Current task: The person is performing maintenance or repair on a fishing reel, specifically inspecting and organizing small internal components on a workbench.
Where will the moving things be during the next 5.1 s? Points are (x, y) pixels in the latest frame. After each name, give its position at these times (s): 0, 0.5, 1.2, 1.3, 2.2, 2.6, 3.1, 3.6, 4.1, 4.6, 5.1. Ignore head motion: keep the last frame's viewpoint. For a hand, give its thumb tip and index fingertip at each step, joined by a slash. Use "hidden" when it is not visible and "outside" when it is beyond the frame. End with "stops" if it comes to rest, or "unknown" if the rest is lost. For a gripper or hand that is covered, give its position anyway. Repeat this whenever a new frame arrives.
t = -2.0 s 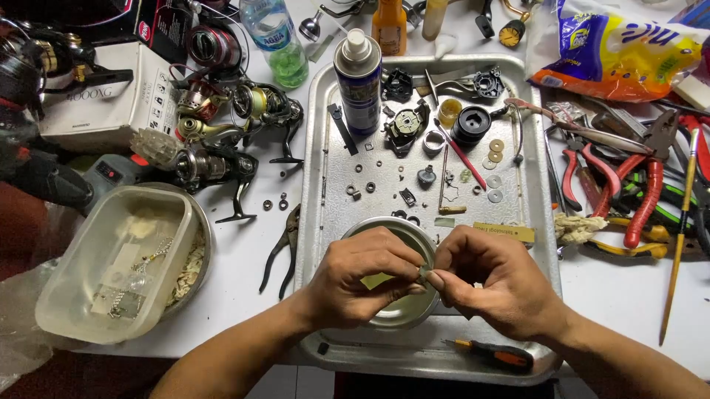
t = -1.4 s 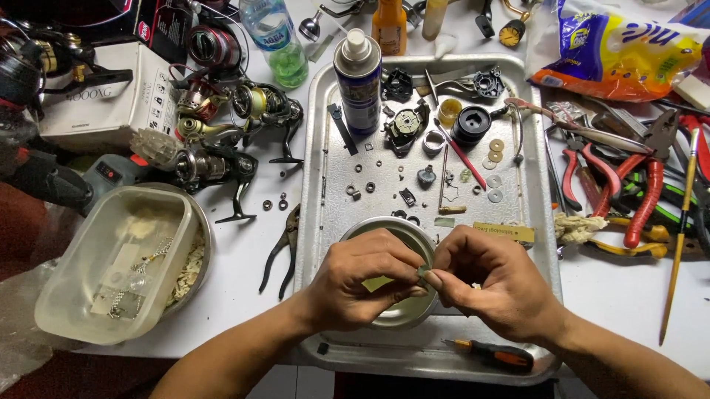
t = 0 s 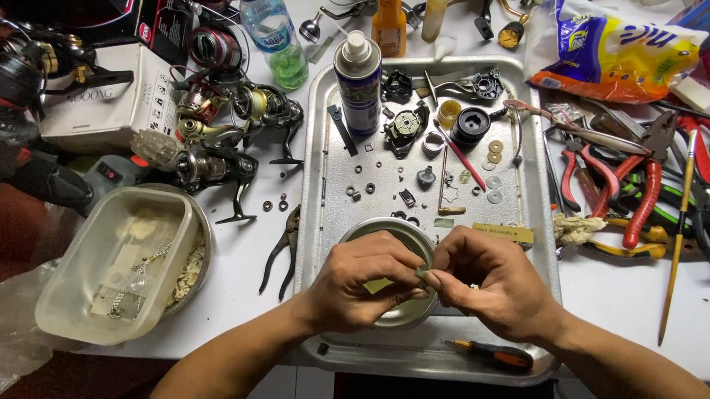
right hand: (428, 278)/(439, 279) (428, 277)/(440, 280) (431, 270)/(440, 273) (438, 266)/(443, 267) (429, 280)/(441, 281) (428, 280)/(439, 281) (429, 279)/(438, 278) (430, 279)/(441, 280) (434, 265)/(442, 268) (427, 277)/(439, 280) (427, 277)/(438, 280)

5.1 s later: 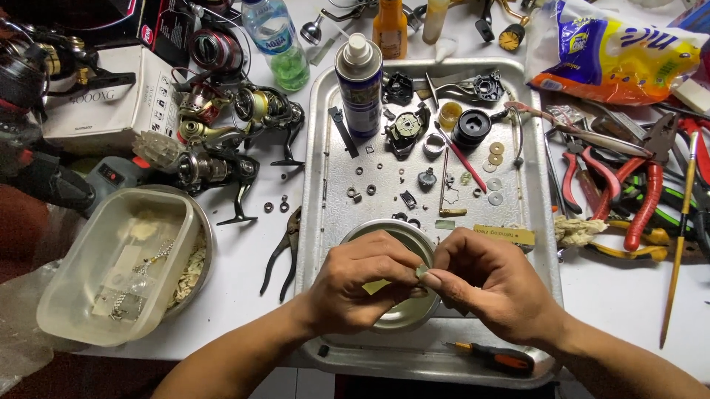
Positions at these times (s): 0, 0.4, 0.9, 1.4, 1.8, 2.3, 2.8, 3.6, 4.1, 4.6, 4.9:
small gray-green sandpaper piece: (422, 272) (418, 272) (420, 271) (419, 271) (421, 270) (423, 272) (419, 274) (420, 288) (423, 292) (422, 296) (424, 298)
left hand: (423, 289)/(420, 283) (423, 292)/(420, 289) (421, 290)/(418, 286) (423, 290)/(421, 290) (422, 285)/(415, 284) (421, 291)/(418, 285) (422, 291)/(414, 287) (424, 301)/(415, 301) (424, 304)/(415, 302) (424, 305)/(417, 305) (425, 306)/(421, 306)
right hand: (428, 279)/(438, 282) (425, 279)/(440, 281) (427, 279)/(439, 281) (425, 272)/(439, 279) (427, 274)/(440, 279) (430, 273)/(443, 281) (425, 274)/(438, 279) (423, 288)/(441, 274) (429, 292)/(442, 274) (426, 299)/(443, 273) (428, 302)/(447, 275)

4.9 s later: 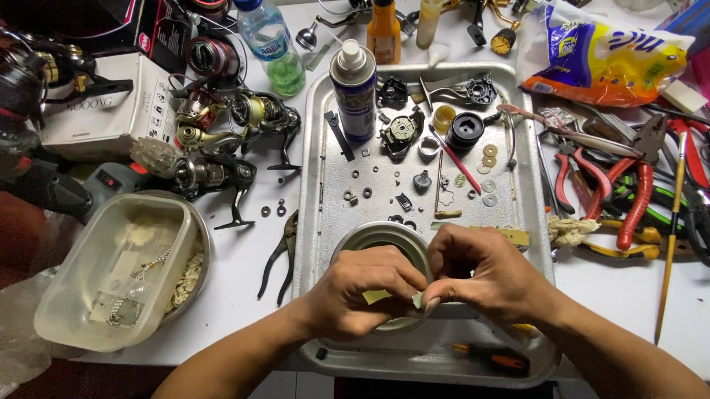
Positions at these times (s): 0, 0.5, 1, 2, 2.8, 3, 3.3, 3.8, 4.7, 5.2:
small gray-green sandpaper piece: (418, 299) (419, 303) (420, 307) (415, 307) (420, 284) (413, 278) (410, 278) (411, 274) (410, 269) (411, 267)
left hand: (419, 307)/(415, 306) (423, 314)/(418, 310) (420, 311)/(414, 313) (417, 302)/(420, 309) (419, 302)/(410, 293) (417, 295)/(425, 287) (415, 297)/(420, 287) (413, 294)/(421, 285) (416, 292)/(419, 283) (416, 289)/(416, 280)
right hand: (422, 302)/(441, 276) (420, 307)/(442, 278) (424, 312)/(443, 282) (417, 314)/(441, 288) (430, 287)/(430, 281) (422, 284)/(427, 280) (420, 281)/(428, 280) (420, 279)/(430, 279) (421, 277)/(417, 260) (420, 272)/(416, 258)

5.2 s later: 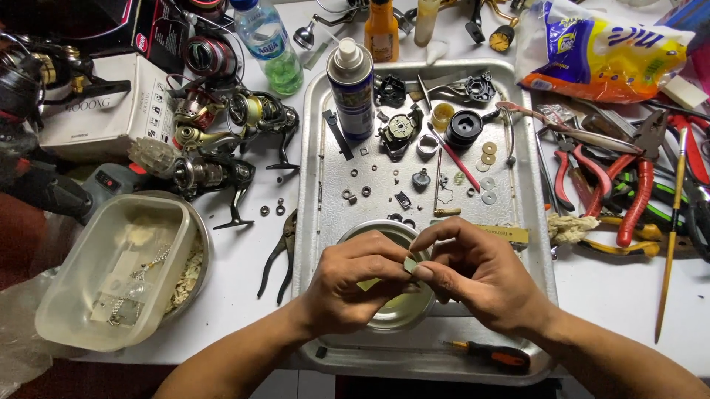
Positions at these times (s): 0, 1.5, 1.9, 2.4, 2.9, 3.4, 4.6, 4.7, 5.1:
right hand: (420, 270)/(416, 257) (420, 273)/(415, 266) (420, 273)/(422, 267) stops

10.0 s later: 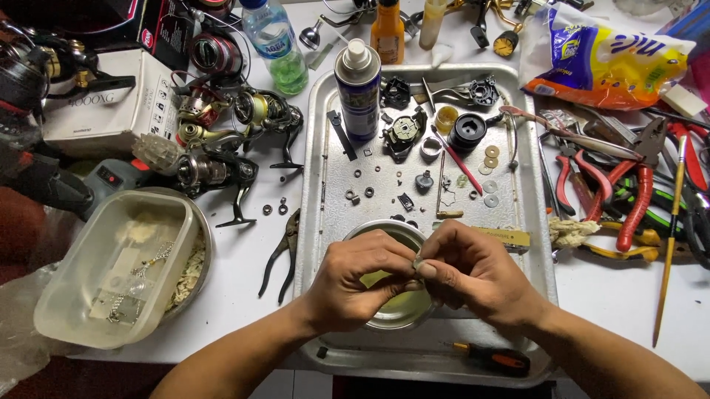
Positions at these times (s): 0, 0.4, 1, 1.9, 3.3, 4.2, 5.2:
small gray-green sandpaper piece: (417, 265) (419, 269) (422, 285) (423, 298) (423, 317) (485, 249) hidden
small silver metal ring: hidden hidden (418, 294) (416, 302) (419, 316) (403, 250) hidden
left hand: (419, 283)/(420, 276) (422, 290)/(424, 279) (423, 302)/(422, 296) (416, 312)/(417, 304) (420, 322)/(423, 316) (392, 253)/(404, 258) (418, 233)/(421, 226)
right hand: (422, 269)/(425, 267) (426, 274)/(427, 269) (425, 287)/(428, 283) (426, 301)/(428, 290) (427, 325)/(435, 299) (465, 228)/(462, 232) (416, 220)/(414, 219)

